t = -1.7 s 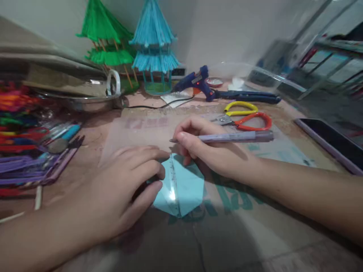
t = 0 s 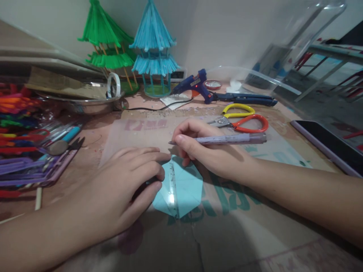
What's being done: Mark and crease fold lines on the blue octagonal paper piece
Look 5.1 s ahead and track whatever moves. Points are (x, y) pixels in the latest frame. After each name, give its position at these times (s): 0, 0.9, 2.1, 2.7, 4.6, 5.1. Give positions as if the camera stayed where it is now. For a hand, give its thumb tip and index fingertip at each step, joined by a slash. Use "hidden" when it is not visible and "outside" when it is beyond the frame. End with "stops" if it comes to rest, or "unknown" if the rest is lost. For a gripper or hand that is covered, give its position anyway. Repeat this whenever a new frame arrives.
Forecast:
clear plastic triangle ruler: (168, 187) (168, 187) (168, 186) (168, 186) (169, 208) (165, 202)
left hand: (158, 180)/(163, 186) (159, 179)/(162, 186) (156, 181)/(165, 182) (158, 180)/(165, 182) (160, 202)/(162, 193) (166, 224)/(168, 175)
right hand: (165, 138)/(176, 142) (164, 140)/(176, 142) (171, 143)/(188, 150) (172, 145)/(187, 150) unknown

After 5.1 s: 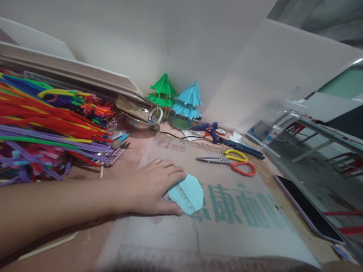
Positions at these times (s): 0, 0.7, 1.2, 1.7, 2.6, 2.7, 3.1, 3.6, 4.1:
purple pen: hidden (230, 177) (224, 179) (220, 181) (221, 179) stops
clear plastic triangle ruler: (181, 199) (185, 197) (181, 194) (171, 196) (185, 187) (186, 183) (189, 184) (189, 188) (188, 188)
left hand: (180, 213)/(186, 182) (176, 206)/(176, 189) (171, 200)/(168, 193) (164, 185)/(174, 172) (175, 178)/(183, 163) (179, 176)/(187, 165) (180, 206)/(188, 168) (179, 200)/(186, 174) (180, 201)/(187, 173)

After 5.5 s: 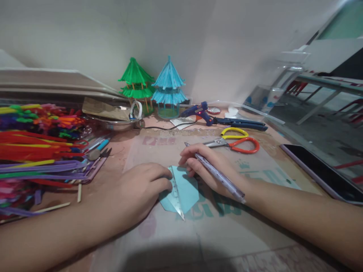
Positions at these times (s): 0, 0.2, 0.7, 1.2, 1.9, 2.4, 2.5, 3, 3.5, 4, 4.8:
purple pen: (214, 171) (215, 170) (217, 173) (211, 180) (216, 179) (214, 175) (215, 175) stops
clear plastic triangle ruler: (173, 194) (172, 192) (170, 190) (167, 191) (172, 189) (175, 188) stops
left hand: (159, 183)/(170, 193) (165, 187)/(169, 189) (170, 189)/(165, 191) (171, 199)/(162, 195) (177, 212)/(170, 188) (177, 198)/(171, 187) (176, 196)/(172, 187) (176, 195)/(177, 184) (177, 193)/(179, 180) stops
right hand: (186, 160)/(181, 158) (186, 160)/(182, 158) (188, 159)/(183, 158) (184, 168)/(179, 164) (187, 164)/(182, 164) (186, 161)/(182, 159) (185, 161)/(181, 159) (186, 161)/(182, 160) (187, 161)/(183, 161) stops

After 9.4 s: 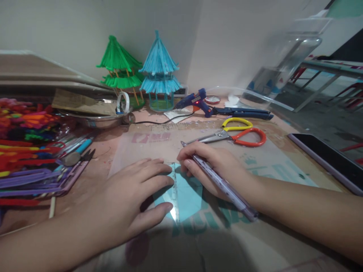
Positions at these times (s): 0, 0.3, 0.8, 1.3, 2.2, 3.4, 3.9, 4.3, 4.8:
purple pen: (217, 180) (217, 179) (217, 180) (217, 179) (216, 181) (221, 163) (217, 154) stops
right hand: (184, 161)/(177, 163) (184, 161)/(178, 164) (184, 161)/(178, 165) (184, 161)/(178, 165) (185, 162)/(179, 165) (184, 163)/(184, 160) (183, 159)/(193, 160) stops

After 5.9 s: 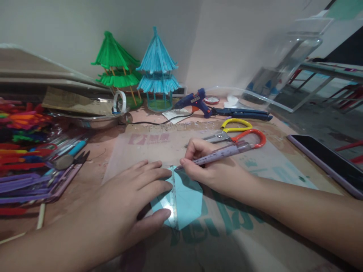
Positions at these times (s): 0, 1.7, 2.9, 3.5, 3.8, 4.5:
purple pen: (216, 156) hidden (205, 178) (194, 181) (191, 183) (189, 183)
light blue octagonal paper: (176, 197) (176, 197) (168, 193) (167, 190) stops
clear plastic triangle ruler: (169, 199) (163, 206) (126, 164) hidden hidden hidden
left hand: (168, 208)/(171, 193) (166, 216)/(168, 198) (160, 211)/(165, 171) (159, 206)/(169, 169) (163, 202)/(171, 166) (171, 201)/(170, 169)

